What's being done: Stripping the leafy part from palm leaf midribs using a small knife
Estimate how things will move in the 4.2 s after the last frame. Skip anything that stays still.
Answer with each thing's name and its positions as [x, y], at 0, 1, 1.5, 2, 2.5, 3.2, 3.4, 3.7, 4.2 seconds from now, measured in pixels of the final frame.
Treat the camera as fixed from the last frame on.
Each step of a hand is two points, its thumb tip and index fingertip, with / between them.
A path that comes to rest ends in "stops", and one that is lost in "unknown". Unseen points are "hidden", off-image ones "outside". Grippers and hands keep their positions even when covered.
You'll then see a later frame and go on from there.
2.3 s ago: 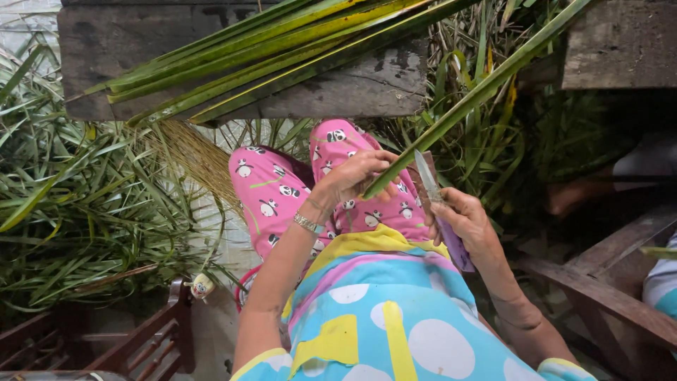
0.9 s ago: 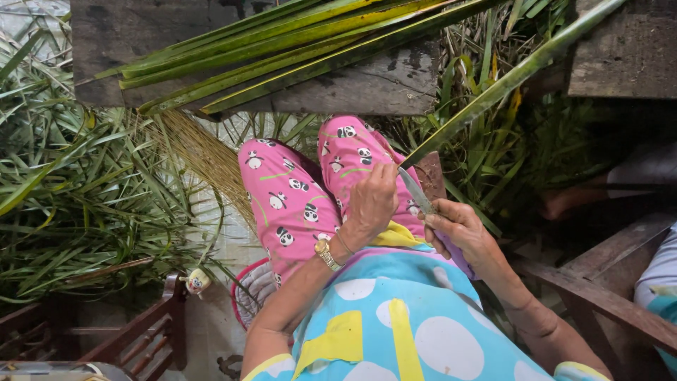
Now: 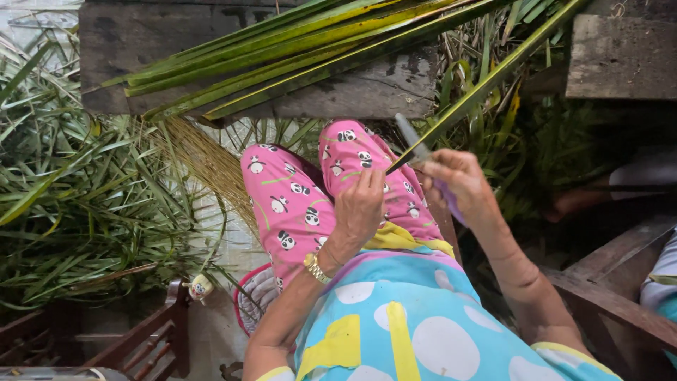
small knife with purple handle: [429, 165] [592, 128] [610, 154] [561, 170] [427, 159] [449, 172] [453, 176] [454, 174] [464, 172]
palm leaflet with thin midrib: [487, 87] [421, 106] [421, 118] [368, 50] [448, 81] [509, 63] [510, 71] [524, 98] [485, 63]
left hand: [374, 192]/[378, 182] [211, 165]/[218, 166] [205, 136]/[213, 136] [295, 136]/[297, 131] [402, 164]/[407, 165] [426, 172]/[431, 173] [438, 177]/[439, 180] [445, 180]/[445, 183] [461, 187]/[467, 193]
right hand: [426, 166]/[422, 167] [592, 112]/[593, 116] [610, 143]/[610, 151] [552, 158]/[550, 152] [411, 150]/[408, 144] [436, 163]/[437, 168] [442, 170]/[443, 174] [443, 179]/[441, 184] [452, 179]/[456, 187]

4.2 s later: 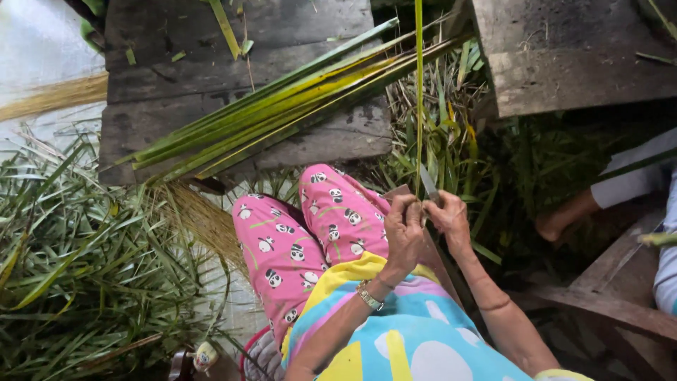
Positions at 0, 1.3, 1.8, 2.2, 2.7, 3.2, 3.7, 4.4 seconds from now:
small knife with purple handle: [434, 196] [392, 212] [388, 219] [384, 218] [384, 220] [389, 203] [404, 190] [405, 194]
palm leaflet with thin midrib: [419, 101] [405, 132] [396, 144] [396, 154] [400, 160] [398, 166] [408, 165] [404, 176]
left hand: [416, 201]/[422, 206] [378, 202]/[385, 206] [368, 201]/[374, 204] [369, 205]/[374, 209] [373, 206]/[377, 215] [367, 219]/[369, 226] [324, 246]/[325, 247] [339, 243]/[338, 245]
right hand: [424, 204]/[430, 211] [388, 215]/[383, 198] [378, 215]/[373, 197] [381, 220]/[375, 200] [381, 227]/[379, 208] [387, 208]/[386, 196] [401, 186]/[396, 177] [403, 188]/[402, 181]

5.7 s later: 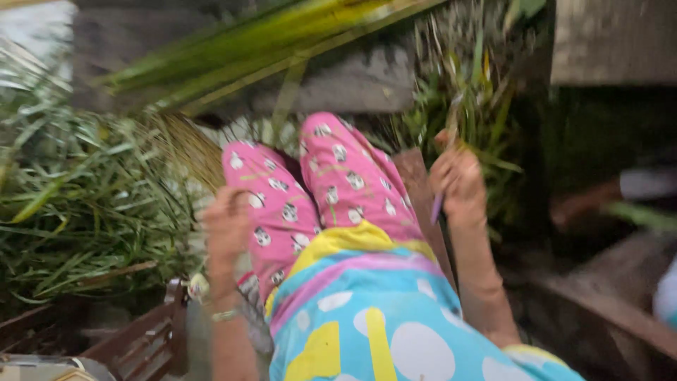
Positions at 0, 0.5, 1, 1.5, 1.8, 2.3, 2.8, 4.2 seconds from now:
small knife with purple handle: [449, 159] [434, 159] [395, 175] [467, 129] [477, 133] [405, 173] [402, 192] [420, 149]
palm leaflet with thin midrib: [291, 85] [488, 118] [537, 71] [550, 92] [504, 116] [480, 103] [460, 116] [426, 132]
left hand: [236, 199]/[243, 191] [353, 191]/[352, 193] [374, 182]/[375, 178] [368, 190]/[372, 198] [363, 184]/[367, 188] [388, 179]/[395, 178] [394, 181]/[394, 191] [315, 224]/[316, 223]
right hand: [449, 152]/[444, 145] [435, 151]/[430, 137] [387, 168]/[388, 157] [455, 136]/[452, 145] [474, 127]/[471, 120] [397, 179]/[396, 171] [397, 199]/[396, 175] [421, 141]/[414, 131]

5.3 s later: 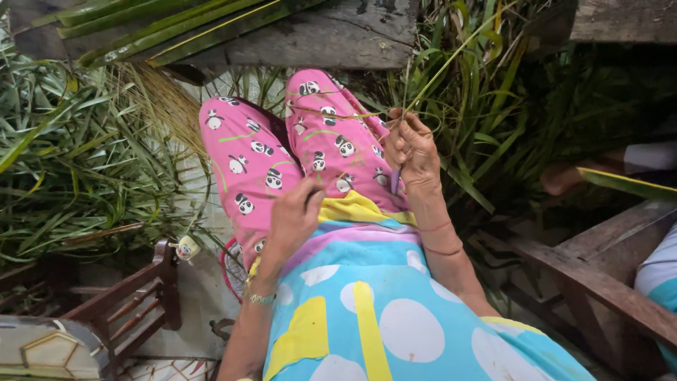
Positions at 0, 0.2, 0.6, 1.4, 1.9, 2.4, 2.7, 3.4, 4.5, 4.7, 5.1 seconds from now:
small knife with purple handle: [402, 125] [392, 131] [407, 128] [453, 109] [395, 150] [406, 144] [432, 118] [417, 124] [419, 125] [403, 138] [404, 134]
palm leaflet with thin midrib: [423, 93] [421, 83] [428, 93] [397, 112] outside [307, 9] [364, 74] [412, 110] [384, 133] [384, 138] [372, 147]
left hand: [325, 193]/[327, 192] [359, 161]/[361, 161] [350, 173]/[354, 175] [273, 206]/[276, 209] [259, 84]/[266, 81] outside [327, 56]/[315, 56] [399, 136]/[399, 115] [395, 137]/[397, 138] [393, 136]/[396, 138] [380, 145]/[383, 151]
right hand: [401, 122]/[394, 111] [390, 128]/[384, 119] [405, 122]/[399, 113] [463, 84]/[456, 78] [396, 119]/[385, 105] [410, 121]/[384, 108] [439, 99]/[429, 74] [413, 115]/[404, 107] [411, 126]/[410, 114] [395, 139]/[397, 131] [400, 130]/[399, 123]

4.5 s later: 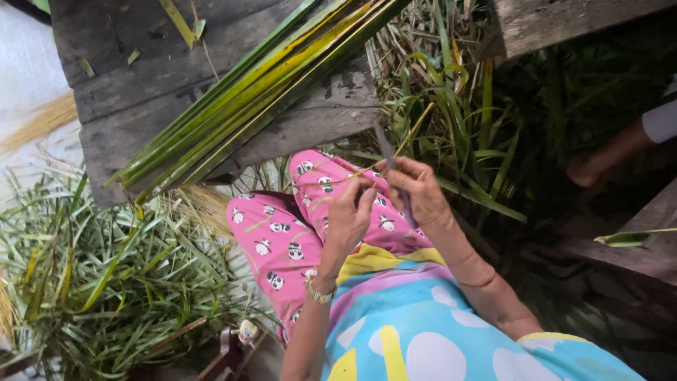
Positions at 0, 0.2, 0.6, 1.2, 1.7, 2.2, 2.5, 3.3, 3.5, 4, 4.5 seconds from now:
small knife with purple handle: [394, 173] [384, 187] [384, 183] [386, 189] [416, 176] [451, 136] [399, 200] [436, 157] [400, 191] [432, 154] [403, 191]
palm leaflet with thin midrib: [365, 188] [367, 192] [359, 202] [369, 195] [365, 209] [365, 215] [372, 196] [365, 202] [383, 193] [379, 212] [379, 200]
left hand: [373, 189]/[376, 189] [373, 189]/[376, 190] [365, 199]/[369, 203] [371, 186]/[376, 191] [375, 201]/[378, 206] [372, 207]/[375, 213] [378, 194]/[380, 194] [370, 199]/[370, 202] [385, 190]/[386, 191] [384, 202]/[384, 209] [379, 192]/[382, 197]
right hand: [387, 175]/[383, 166] [377, 190]/[377, 182] [379, 181]/[377, 175] [381, 192]/[379, 174] [411, 161]/[406, 150] [443, 130]/[435, 122] [389, 194]/[386, 180] [433, 145]/[432, 142] [396, 192]/[390, 180] [430, 149]/[417, 146] [401, 188]/[393, 175]

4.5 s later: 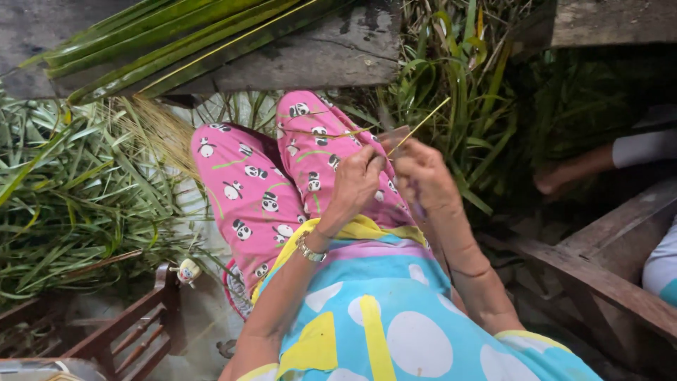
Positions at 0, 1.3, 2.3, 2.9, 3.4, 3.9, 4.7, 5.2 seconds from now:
small knife with purple handle: [402, 164] [401, 167] [453, 140] [412, 167] [446, 127] [448, 134] [471, 158] [453, 157]
palm leaflet with thin midrib: [376, 167] [382, 167] [371, 178] [386, 170] [382, 180] [366, 172] [364, 127] [423, 99]
left hand: [380, 159]/[381, 165] [385, 161]/[387, 172] [375, 169]/[379, 176] [380, 173]/[382, 183] [378, 180]/[380, 191] [362, 175]/[365, 184] [394, 144]/[398, 139] [411, 155]/[429, 141]
right hand: [401, 160]/[396, 144] [393, 170]/[389, 152] [450, 131]/[443, 119] [403, 170]/[395, 157] [442, 131]/[430, 121] [453, 126]/[442, 118] [474, 155]/[456, 145] [448, 155]/[441, 144]

